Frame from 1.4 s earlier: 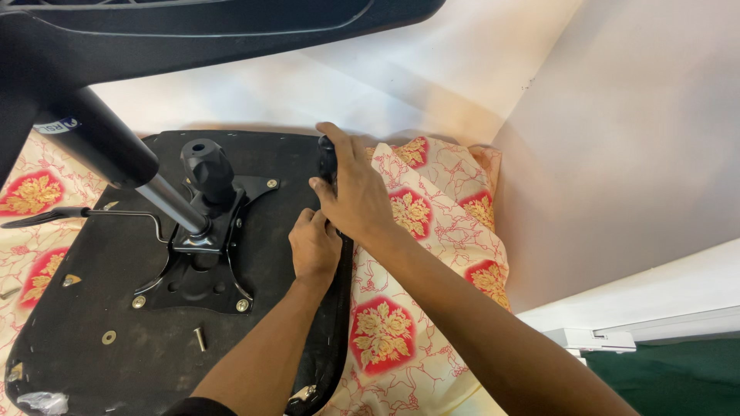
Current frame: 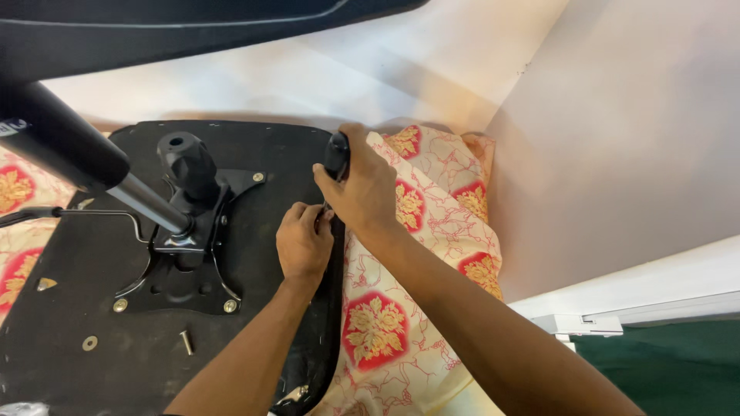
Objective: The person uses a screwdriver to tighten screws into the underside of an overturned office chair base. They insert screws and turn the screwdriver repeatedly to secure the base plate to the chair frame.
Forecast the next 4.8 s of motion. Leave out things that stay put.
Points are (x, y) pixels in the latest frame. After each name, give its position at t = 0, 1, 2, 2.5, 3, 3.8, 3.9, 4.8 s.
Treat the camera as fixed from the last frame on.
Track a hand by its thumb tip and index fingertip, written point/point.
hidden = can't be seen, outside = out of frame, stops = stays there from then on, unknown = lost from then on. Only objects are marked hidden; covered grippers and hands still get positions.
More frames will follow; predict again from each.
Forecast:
black-handled screwdriver: (334, 169) (312, 165) (401, 204) (380, 284) (361, 311) stops
left hand: (326, 210)/(321, 210) (322, 217)/(319, 216) (324, 218)/(319, 222) (320, 218)/(319, 219) (323, 219)/(322, 222) (320, 260)/(307, 228) (310, 259)/(294, 223) (288, 264)/(278, 239)
right hand: (314, 165)/(337, 135) (300, 171)/(298, 139) (425, 162)/(452, 152) (376, 255)/(407, 220) (371, 284)/(387, 259) (349, 260)/(361, 222) (341, 257)/(356, 218) (322, 258)/(348, 221)

